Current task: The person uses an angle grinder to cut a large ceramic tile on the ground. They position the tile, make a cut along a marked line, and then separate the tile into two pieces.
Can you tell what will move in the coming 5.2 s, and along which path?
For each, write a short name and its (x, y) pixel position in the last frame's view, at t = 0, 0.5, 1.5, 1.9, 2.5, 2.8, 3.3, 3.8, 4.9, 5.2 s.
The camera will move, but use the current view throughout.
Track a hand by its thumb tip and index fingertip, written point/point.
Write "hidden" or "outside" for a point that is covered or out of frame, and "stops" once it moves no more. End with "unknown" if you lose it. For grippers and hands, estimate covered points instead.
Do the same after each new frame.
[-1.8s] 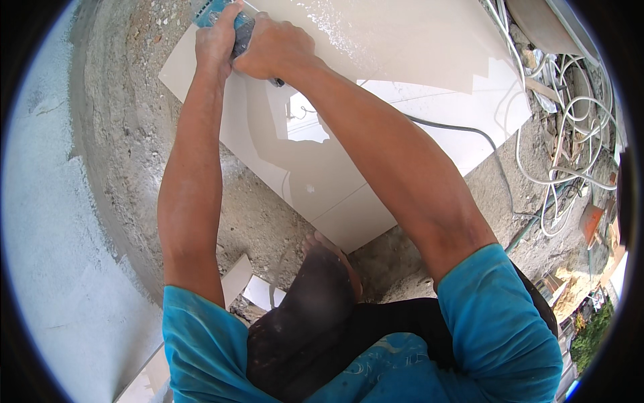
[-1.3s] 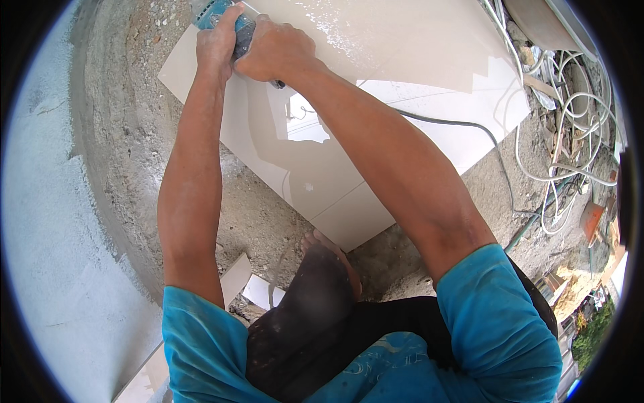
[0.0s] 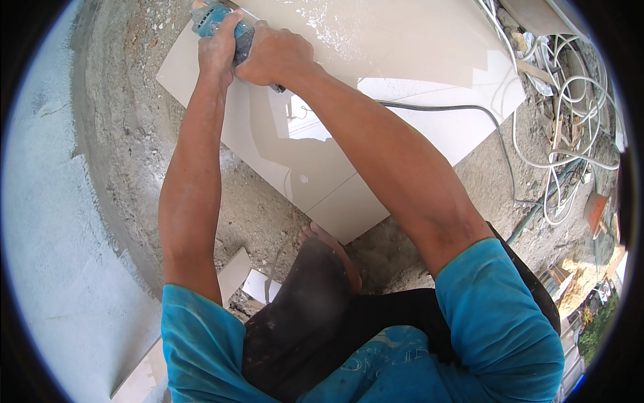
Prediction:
blue angle grinder: (233, 32) (239, 37) (246, 42) (248, 42) (255, 48) (257, 50) (262, 54) (266, 58) (275, 66) (276, 67)
left hand: (241, 12)/(235, 23) (246, 17)/(241, 28) (254, 22)/(248, 34) (256, 25)/(249, 36) (262, 29)/(256, 39) unknown
right hand: (247, 73)/(265, 46) (252, 78)/(272, 50) (261, 85)/(279, 56) (266, 88)/(283, 59) (272, 94)/(288, 64) (275, 95)/(291, 66) (278, 99)/(294, 69) (286, 105)/(300, 74) (291, 114)/(307, 81) (295, 113)/(309, 82)

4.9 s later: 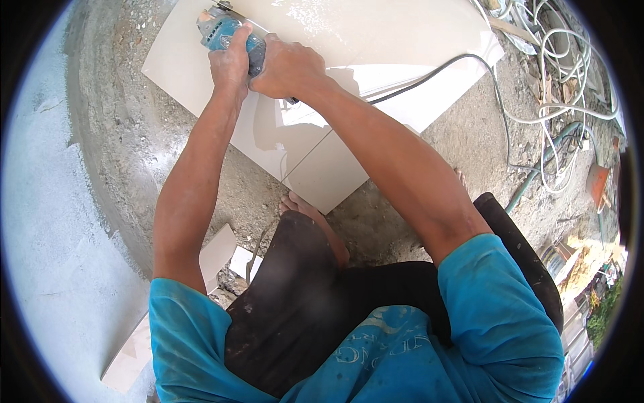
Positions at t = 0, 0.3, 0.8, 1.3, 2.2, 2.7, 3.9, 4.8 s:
blue angle grinder: (243, 45) (245, 46) (252, 52) (254, 52) (262, 59) (263, 59) (273, 64) (280, 69)
left hand: (248, 27)/(239, 39) (250, 27)/(242, 39) (258, 31)/(250, 41) (257, 34)/(247, 45) (268, 39)/(254, 51) (270, 40)/(254, 53) (280, 46)/(261, 58) (286, 52)/(267, 61)
right hand: (259, 85)/(274, 56) (262, 84)/(276, 56) (269, 93)/(283, 61) (270, 94)/(284, 63) (281, 102)/(294, 70) (282, 103)/(296, 71) (293, 106)/(305, 77) (300, 114)/(310, 81)

